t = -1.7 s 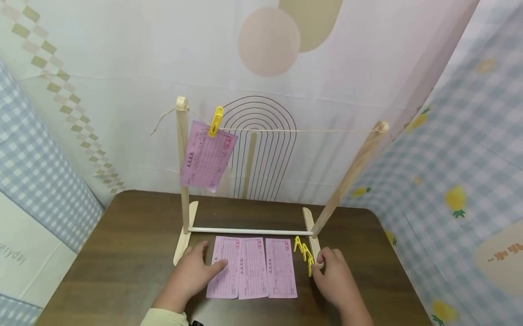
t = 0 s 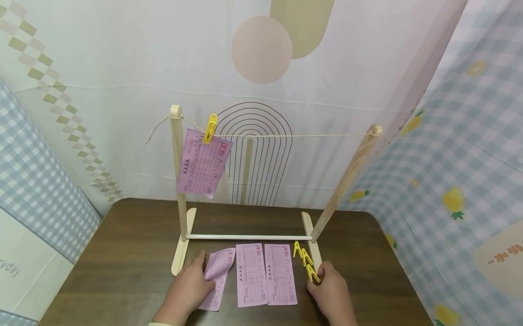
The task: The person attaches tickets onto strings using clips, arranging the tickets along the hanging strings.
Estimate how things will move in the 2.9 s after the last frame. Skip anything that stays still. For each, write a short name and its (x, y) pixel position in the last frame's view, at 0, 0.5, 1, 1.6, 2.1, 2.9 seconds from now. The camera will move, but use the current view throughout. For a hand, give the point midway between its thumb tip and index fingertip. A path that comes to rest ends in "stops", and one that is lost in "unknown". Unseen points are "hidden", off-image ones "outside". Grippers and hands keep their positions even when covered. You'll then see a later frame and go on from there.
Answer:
pink paper ticket: (217, 277) (217, 276) (222, 259) (235, 224) (249, 192) (256, 176)
yellow clothespin: (312, 273) (312, 272) (304, 259) (300, 213) (284, 151) (267, 130)
left hand: (210, 266) (212, 271) (219, 258) (232, 224) (245, 195) (252, 178)
right hand: (317, 280) (318, 275) (314, 257) (311, 215) (295, 145) (271, 120)

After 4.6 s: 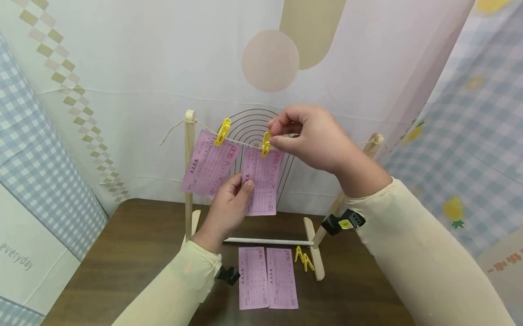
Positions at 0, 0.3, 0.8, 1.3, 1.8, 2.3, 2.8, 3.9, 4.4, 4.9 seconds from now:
pink paper ticket: (253, 278) (253, 278) (253, 278) (253, 278) (253, 278) (242, 276) (245, 274) (260, 250) (277, 226) (294, 194)
yellow clothespin: (307, 262) (307, 262) (307, 262) (307, 262) (307, 262) (305, 260) (305, 270) (304, 243) (323, 184) (324, 139)
left hand: (257, 179) (255, 187) (245, 217) (242, 250) (245, 262) (241, 261) (244, 255) (253, 245) (267, 218) (282, 188)
right hand: (275, 139) (277, 163) (294, 220) (307, 253) (308, 267) (310, 271) (308, 277) (311, 241) (331, 192) (329, 137)

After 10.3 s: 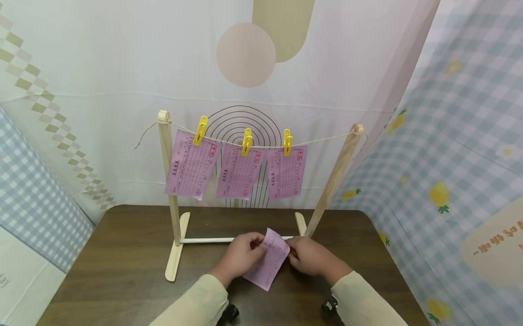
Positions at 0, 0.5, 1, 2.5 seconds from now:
pink paper ticket: (267, 259) (278, 223) (301, 195) (323, 180)
yellow clothespin: (295, 242) (301, 229) (343, 162) (337, 141)
left hand: (269, 244) (272, 212) (292, 184) (314, 167)
right hand: (289, 253) (301, 225) (349, 158) (342, 132)

